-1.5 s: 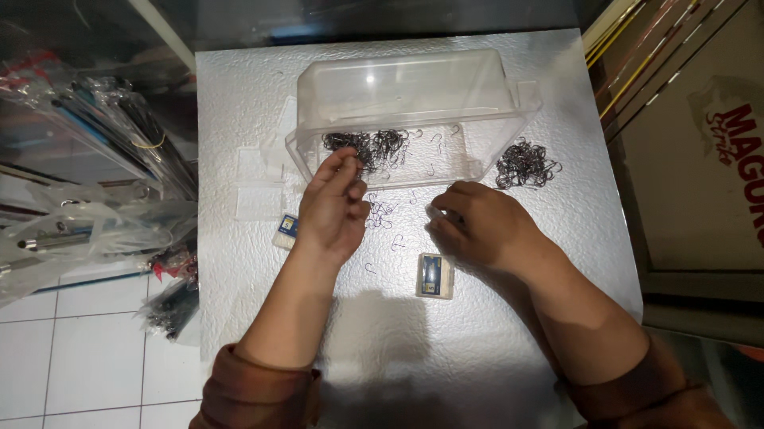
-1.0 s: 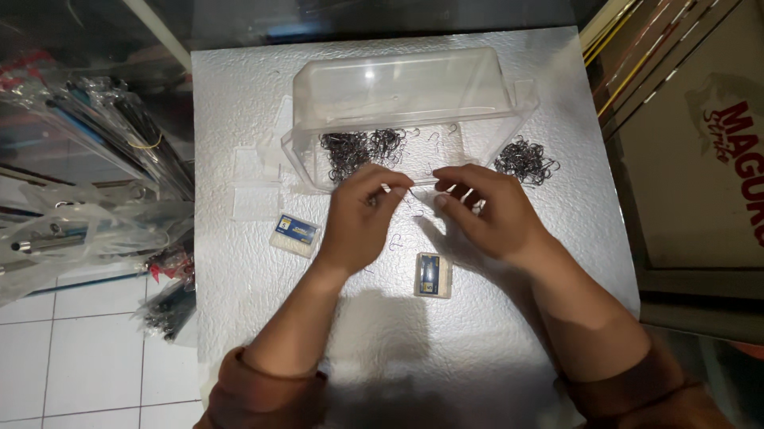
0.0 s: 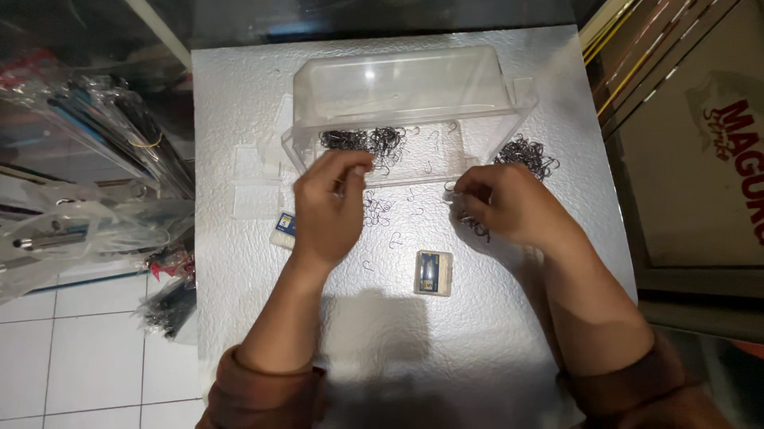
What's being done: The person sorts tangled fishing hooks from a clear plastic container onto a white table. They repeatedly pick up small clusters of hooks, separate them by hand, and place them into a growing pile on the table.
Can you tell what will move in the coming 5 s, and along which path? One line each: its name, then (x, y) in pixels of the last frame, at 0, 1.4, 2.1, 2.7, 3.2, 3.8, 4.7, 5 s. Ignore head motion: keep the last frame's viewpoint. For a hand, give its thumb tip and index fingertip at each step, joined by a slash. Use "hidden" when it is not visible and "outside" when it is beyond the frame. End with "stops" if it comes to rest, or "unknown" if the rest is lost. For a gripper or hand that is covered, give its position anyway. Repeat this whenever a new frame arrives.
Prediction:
small black fishing hook: hidden hidden hidden hidden hidden hidden (408, 196) (423, 208)
left hand: (356, 166)/(371, 162) (352, 201)/(365, 189) (396, 178)/(402, 177) (429, 199)/(424, 201) (379, 178)/(373, 159) (353, 162)/(358, 134) (393, 188)/(395, 178) (417, 206)/(415, 199)
right hand: (466, 202)/(456, 193) (463, 208)/(459, 209) (448, 203)/(434, 190) (436, 210)/(427, 207) (435, 206)/(431, 207) (439, 205)/(435, 205) (436, 205)/(428, 202) (436, 214)/(431, 207)

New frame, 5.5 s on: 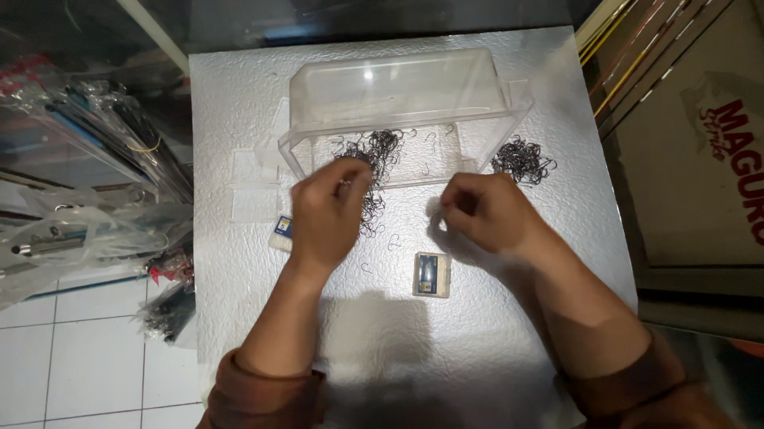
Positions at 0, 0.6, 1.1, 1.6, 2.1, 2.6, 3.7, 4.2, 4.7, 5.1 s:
small black fishing hook: hidden hidden hidden (368, 179) (418, 207) (428, 203) hidden hidden hidden hidden
small cluster of black fishing hooks: hidden hidden hidden hidden hidden hidden hidden (372, 177) (418, 208) (418, 214)
left hand: (377, 180)/(380, 176) (364, 197)/(362, 178) (362, 191)/(367, 176) (368, 179)/(368, 178) (412, 214)/(410, 198) (405, 220)/(411, 200) (375, 189)/(375, 171) (370, 176)/(372, 171) (415, 215)/(418, 206) (411, 216)/(408, 202)
right hand: (449, 210)/(443, 202) (467, 219)/(463, 218) (466, 217)/(468, 219) (451, 213)/(446, 196) (431, 209)/(423, 191) (436, 203)/(431, 195) (452, 217)/(446, 203) (439, 210)/(432, 199) (427, 213)/(416, 192) (425, 214)/(420, 205)

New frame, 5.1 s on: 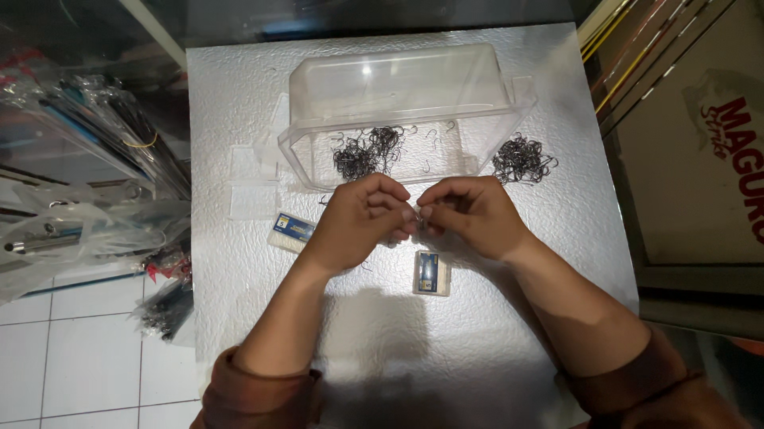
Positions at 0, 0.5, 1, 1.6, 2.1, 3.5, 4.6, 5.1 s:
small cluster of black fishing hooks: (418, 213) (419, 211) (410, 218) (408, 215) (421, 205) (409, 214) (438, 209) hidden
left hand: (411, 215)/(408, 201) (378, 190)/(378, 178) (384, 218)/(411, 200) (396, 222)/(407, 216) (337, 188)/(357, 174) (399, 221)/(407, 219) (366, 211)/(369, 213) (355, 196)/(355, 198)
right hand: (425, 213)/(420, 204) (427, 212)/(423, 202) (417, 221)/(412, 213) (419, 218)/(415, 212) (428, 208)/(424, 204) (418, 215)/(415, 209) (445, 213)/(443, 209) (436, 213)/(429, 207)

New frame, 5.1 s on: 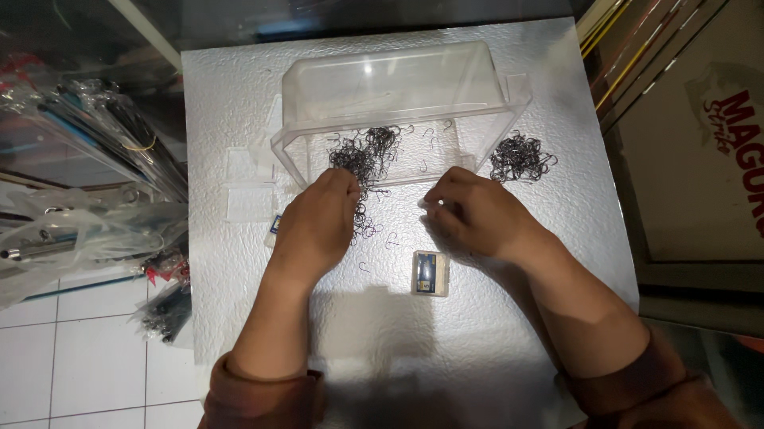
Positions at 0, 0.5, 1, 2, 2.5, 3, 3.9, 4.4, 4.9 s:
small black fishing hook: hidden (400, 216) (401, 203) (401, 199) (427, 200) (438, 229) hidden hidden hidden
left hand: (351, 197)/(352, 199) (394, 215)/(398, 210) (352, 192)/(361, 188) (387, 206)/(390, 202) (366, 190)/(381, 185) (370, 198)/(373, 182) (390, 185)/(388, 177) (401, 193)/(397, 185) (401, 189)/(396, 182)
right hand: (434, 213)/(426, 208) (409, 226)/(400, 223) (413, 203)/(408, 201) (413, 206)/(406, 206) (433, 200)/(429, 201) (446, 213)/(454, 208) (413, 201)/(408, 179) (416, 203)/(410, 198) (412, 203)/(403, 207)

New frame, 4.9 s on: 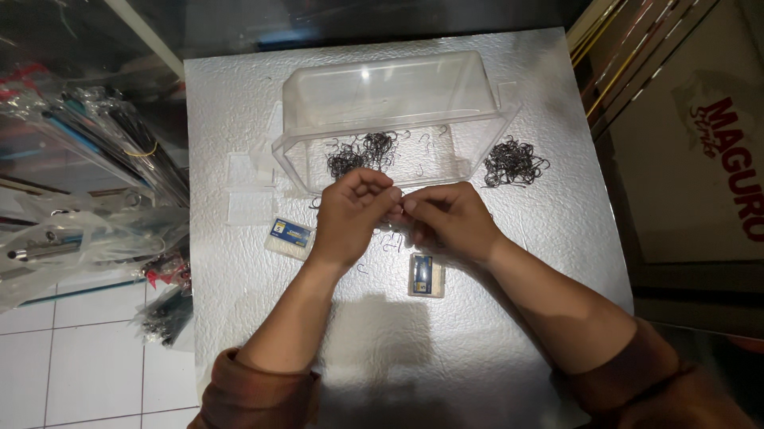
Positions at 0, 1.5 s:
left hand: (399, 192)/(393, 186) (393, 246)/(395, 241)
right hand: (409, 206)/(400, 210) (429, 208)/(432, 201)

